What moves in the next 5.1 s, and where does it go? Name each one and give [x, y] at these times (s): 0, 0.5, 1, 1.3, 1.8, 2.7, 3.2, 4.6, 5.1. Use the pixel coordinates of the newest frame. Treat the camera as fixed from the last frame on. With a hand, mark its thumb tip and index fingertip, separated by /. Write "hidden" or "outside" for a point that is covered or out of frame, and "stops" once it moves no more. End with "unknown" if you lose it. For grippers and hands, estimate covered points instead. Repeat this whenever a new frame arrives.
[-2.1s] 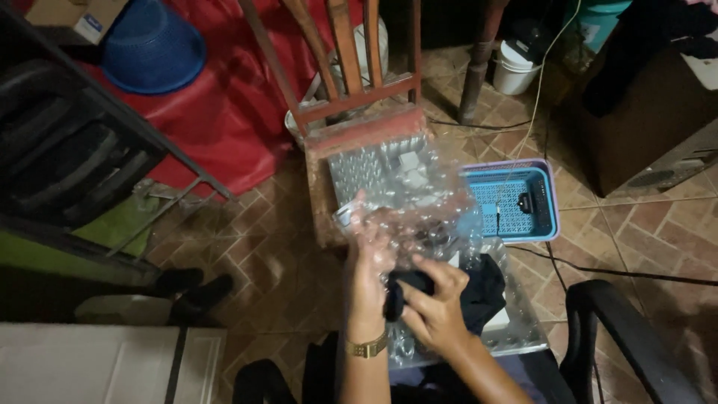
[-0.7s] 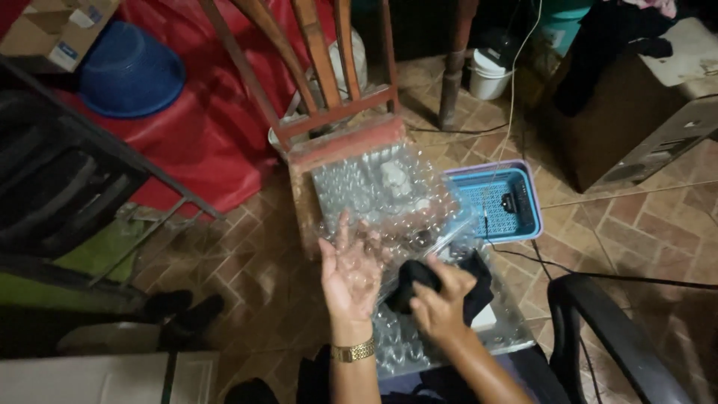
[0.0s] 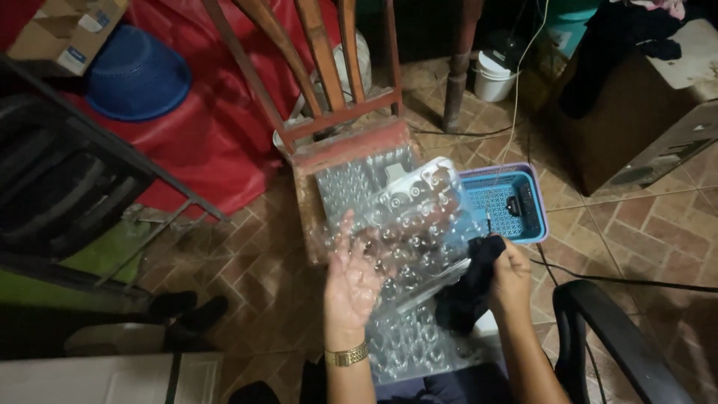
clear plastic clamshell tray with white label: [406, 245] [416, 251] [418, 261] [416, 266] [409, 269] [412, 252] [420, 243] [410, 246] [409, 267]
black cloth: [471, 283] [481, 288] [483, 287] [483, 292] [514, 267] [541, 278] [422, 281] [494, 281] [500, 301]
left hand: [331, 249]/[350, 211] [335, 265]/[355, 219] [347, 272]/[368, 224] [351, 275]/[373, 228] [339, 280]/[353, 233] [343, 265]/[376, 213] [345, 251]/[383, 208] [301, 249]/[314, 211] [329, 251]/[340, 211]
right hand: [493, 239]/[484, 252] [494, 241]/[494, 249] [490, 239]/[491, 243] [489, 239]/[493, 244] [535, 239]/[532, 235] [539, 271]/[529, 266] [360, 330]/[362, 282] [499, 284]/[484, 257] [536, 290]/[503, 283]

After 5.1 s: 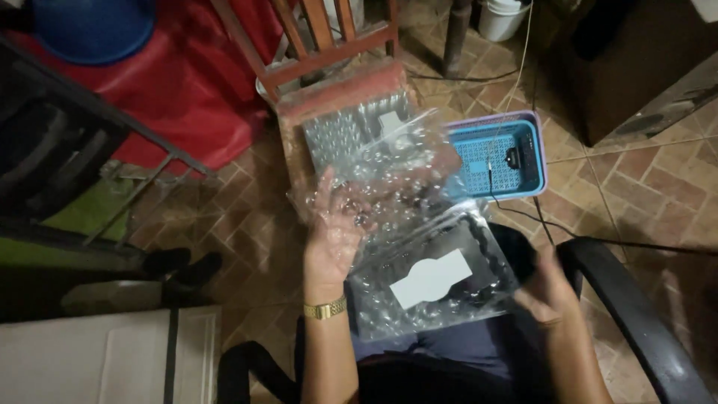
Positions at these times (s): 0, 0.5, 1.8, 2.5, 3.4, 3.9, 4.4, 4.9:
clear plastic clamshell tray with white label: [406, 230] [419, 230] [368, 201] [403, 210] [408, 202] [409, 209] [410, 209] [412, 219]
black cloth: [499, 260] [475, 244] [499, 241] [449, 231] [446, 251] [451, 222] [447, 236] [475, 231]
left hand: [318, 215]/[330, 169] [320, 241]/[391, 205] [371, 249]/[347, 192] [383, 249]/[385, 205] [366, 243]/[376, 202] [375, 249]/[383, 209] [377, 246]/[388, 205] [384, 266]/[406, 210]
right hand: [538, 249]/[503, 241] [478, 253]/[482, 246] [524, 257]/[561, 241] [404, 265]/[431, 208] [387, 296]/[398, 238] [410, 254]/[428, 203] [411, 263]/[423, 219] [471, 218]/[471, 201]

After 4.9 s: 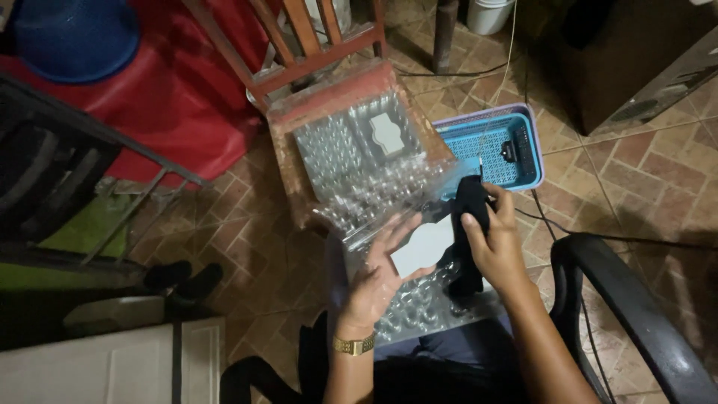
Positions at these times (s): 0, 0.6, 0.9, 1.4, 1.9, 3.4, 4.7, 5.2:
clear plastic clamshell tray with white label: [404, 222] [404, 224] [383, 219] [389, 227] [408, 237] [389, 229] [406, 214] [404, 215]
black cloth: [469, 230] [467, 232] [470, 251] [484, 248] [481, 258] [473, 255] stops
left hand: [376, 273]/[398, 213] [369, 272]/[391, 213] [345, 262]/[362, 208] [339, 268]/[365, 215] [360, 273]/[386, 229] [337, 254]/[357, 209] [389, 264]/[378, 212] [385, 262]/[375, 211]
right hand: [464, 217]/[464, 200] [456, 226]/[459, 204] [495, 233]/[487, 213] [498, 233]/[495, 220] [479, 226]/[487, 240] [479, 229]/[484, 235] [494, 208]/[491, 216] [505, 207]/[492, 214]

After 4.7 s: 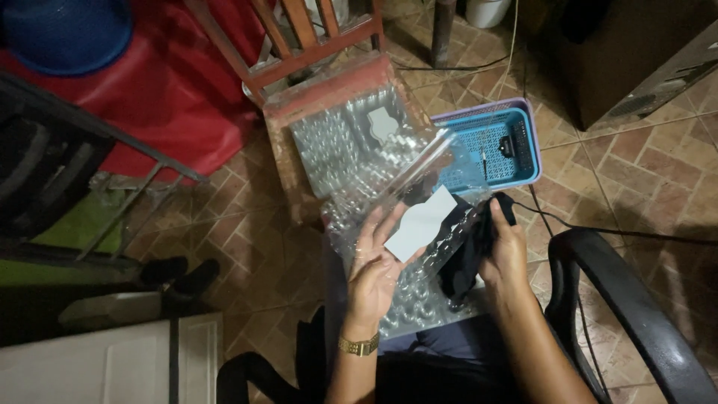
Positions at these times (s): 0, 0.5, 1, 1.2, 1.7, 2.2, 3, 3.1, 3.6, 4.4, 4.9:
clear plastic clamshell tray with white label: [406, 208] [404, 208] [416, 207] [412, 204] [409, 203] [377, 196] [372, 193] [382, 193] [370, 192] [378, 195] [387, 199]
black cloth: [473, 247] [474, 248] [460, 246] [455, 249] [458, 247] [471, 240] [478, 231] [467, 239] [450, 232] [450, 233] [478, 228]
left hand: [388, 258]/[377, 206] [385, 256]/[374, 205] [407, 254]/[387, 211] [401, 252]/[384, 211] [400, 253]/[381, 209] [380, 244]/[376, 228] [392, 240]/[382, 225] [395, 247]/[375, 208] [383, 250]/[373, 205] [363, 243]/[367, 212] [380, 252]/[374, 208]
right hand: [494, 202]/[490, 210] [504, 201]/[491, 209] [479, 212]/[455, 216] [474, 208]/[452, 219] [484, 206]/[461, 214] [499, 231]/[493, 220] [496, 224]/[488, 222] [482, 244]/[469, 251] [441, 270]/[438, 232] [438, 276]/[439, 242] [496, 257]/[489, 249]

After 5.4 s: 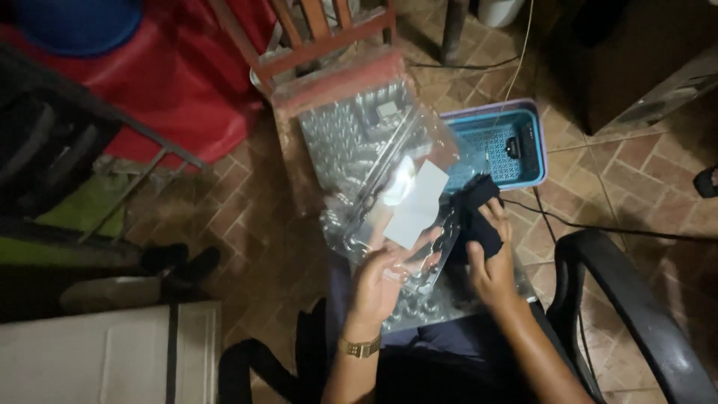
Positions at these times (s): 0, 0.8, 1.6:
black cloth: [476, 220] [454, 233] [448, 242]
left hand: [395, 257]/[394, 221] [406, 246]/[397, 205] [388, 237]/[384, 199]
right hand: [471, 247]/[478, 213] [444, 272]/[455, 231] [410, 297]/[415, 253]

